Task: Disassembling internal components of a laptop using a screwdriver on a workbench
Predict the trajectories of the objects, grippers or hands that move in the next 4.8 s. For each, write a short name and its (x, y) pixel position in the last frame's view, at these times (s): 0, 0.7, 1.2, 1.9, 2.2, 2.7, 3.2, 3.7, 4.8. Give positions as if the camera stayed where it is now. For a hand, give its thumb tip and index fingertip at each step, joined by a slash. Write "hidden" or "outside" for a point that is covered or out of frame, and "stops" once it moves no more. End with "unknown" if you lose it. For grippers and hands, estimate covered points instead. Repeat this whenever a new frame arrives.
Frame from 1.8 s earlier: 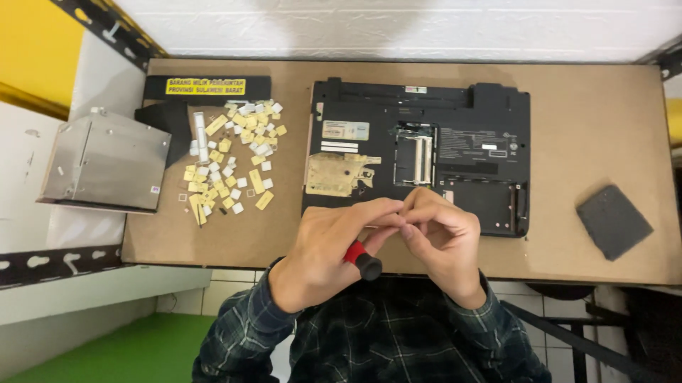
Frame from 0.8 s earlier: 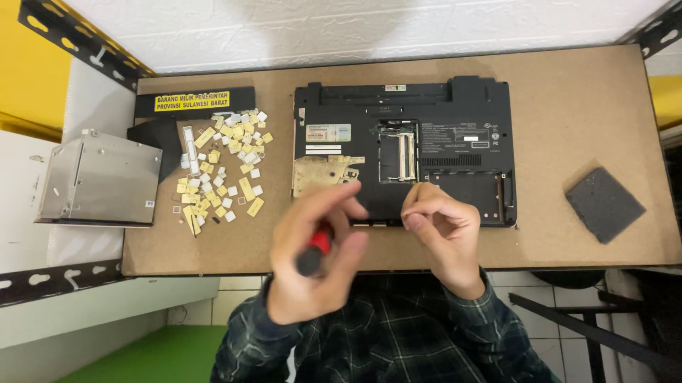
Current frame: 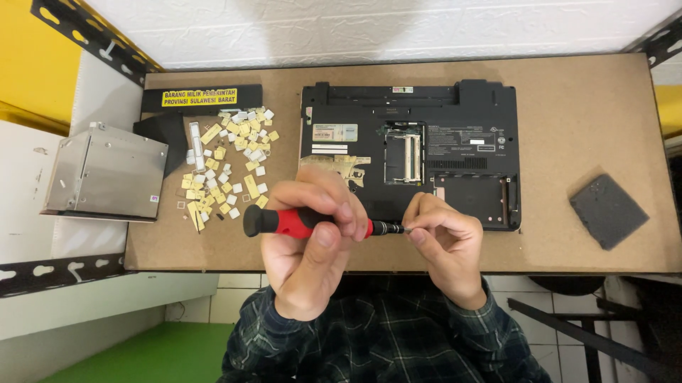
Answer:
red and black screwdriver: (325, 224) (379, 178) (488, 131) (510, 144) (511, 144) (522, 148) (544, 158) (554, 157) (550, 160)
left hand: (328, 228)/(330, 212) (400, 188)/(397, 171) (503, 137)/(496, 125) (525, 156)/(513, 143) (527, 157)/(515, 144) (536, 163)/(528, 146) (558, 181)/(551, 155) (561, 173)/(583, 144) (582, 184)/(582, 144)
right hand: (412, 229)/(407, 234) (436, 205)/(433, 210) (607, 168)/(589, 167) (603, 174)/(589, 178) (604, 172)/(589, 173) (583, 167)/(585, 158) (524, 173)/(532, 145) (520, 172)/(523, 167) (529, 165)/(528, 177)

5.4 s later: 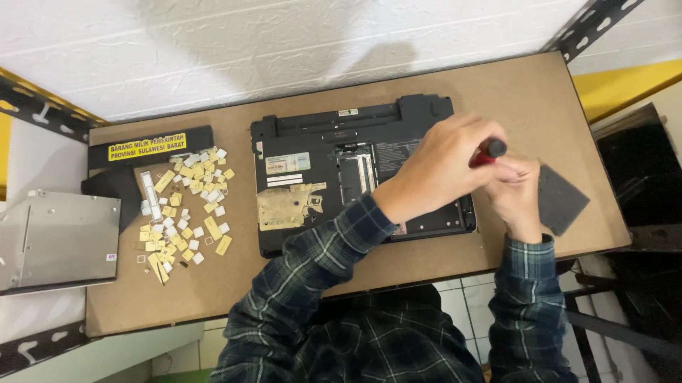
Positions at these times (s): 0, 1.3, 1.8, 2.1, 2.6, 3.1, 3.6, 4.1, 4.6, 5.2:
red and black screwdriver: (483, 160) (492, 156) (494, 156) (497, 158) (493, 158) (491, 157) stops
left hand: (514, 176)/(495, 153) (502, 166)/(521, 133) (500, 165)/(519, 136) (511, 168)/(515, 151) (505, 171)/(519, 140) (511, 175)/(516, 148) (507, 170)/(507, 153) (508, 171)/(503, 150) (508, 168)/(498, 149) (505, 172)/(505, 152)
right hand: (474, 165)/(478, 184) (479, 167)/(476, 171) (486, 168)/(481, 179) (476, 173)/(479, 170) (492, 173)/(477, 176) (480, 165)/(473, 177) (473, 168)/(473, 173) (475, 167)/(478, 163) (470, 160)/(477, 157) (486, 168)/(476, 178)

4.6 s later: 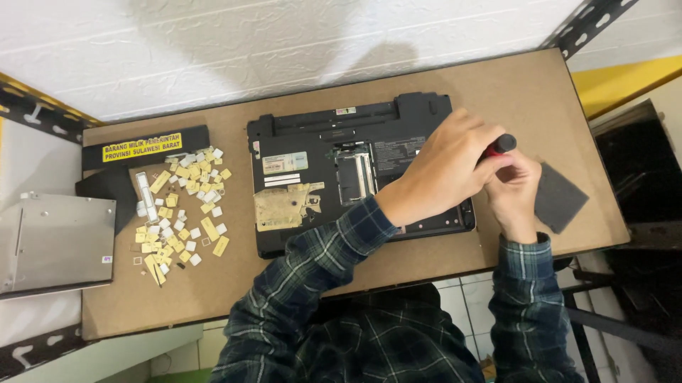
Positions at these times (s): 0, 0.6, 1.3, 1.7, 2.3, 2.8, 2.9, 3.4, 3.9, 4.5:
left hand: (508, 168)/(499, 148) (506, 171)/(506, 151) (504, 169)/(510, 155) (499, 177)/(507, 153) (503, 171)/(509, 150) (506, 165)/(522, 139) (522, 176)/(526, 142) (519, 172)/(514, 137) (512, 168)/(503, 152) (371, 203)/(377, 151)
right hand: (470, 159)/(477, 156) (486, 167)/(475, 177) (477, 166)/(476, 169) (472, 170)/(469, 174) (478, 169)/(472, 172) (489, 165)/(476, 165) (479, 164)/(475, 163) (479, 168)/(476, 164) (476, 167)/(479, 158) (531, 178)/(519, 159)

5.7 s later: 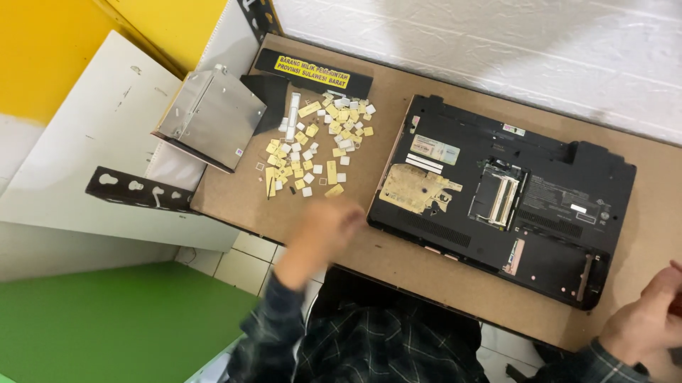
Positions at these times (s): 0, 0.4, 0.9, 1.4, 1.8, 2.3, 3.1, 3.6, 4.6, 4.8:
red and black screwdriver: (677, 305) outside (679, 299) outside outside outside (681, 296) (678, 294) (622, 284) (651, 294)
left hand: (360, 220)/(365, 221) (314, 127)/(310, 125) (306, 117)/(310, 123) (297, 124)/(302, 119) (317, 120)/(312, 120) (356, 125)/(354, 116) (312, 119)/(321, 117) (327, 127)/(324, 124) (357, 191)/(363, 191) (361, 195)/(366, 194)
right hand: (674, 276)/(656, 280) (676, 272)/(663, 264) (665, 266)/(659, 262) (667, 266)/(663, 263) (669, 264)/(662, 257) (667, 261)/(659, 256) (669, 265)/(658, 257) (667, 262)/(653, 260) (612, 264)/(601, 257) (642, 274)/(626, 265)

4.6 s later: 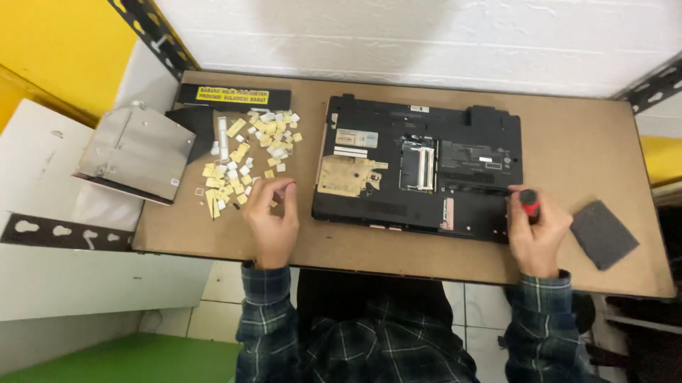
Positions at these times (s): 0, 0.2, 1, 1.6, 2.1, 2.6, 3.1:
red and black screwdriver: (531, 209) (554, 211) (547, 202) (541, 200) (544, 203) (553, 207) (558, 198)
left hand: (289, 183)/(295, 183) (296, 188)/(300, 186) (299, 188)/(300, 190) (299, 188)/(301, 193) (306, 193)/(308, 192) (308, 194)/(307, 194) (306, 189)/(308, 193)
right hand: (518, 194)/(510, 192) (542, 195)/(531, 193) (535, 199)/(527, 194) (529, 197)/(525, 192) (531, 197)/(524, 193) (539, 197)/(525, 194) (541, 195)/(531, 190)

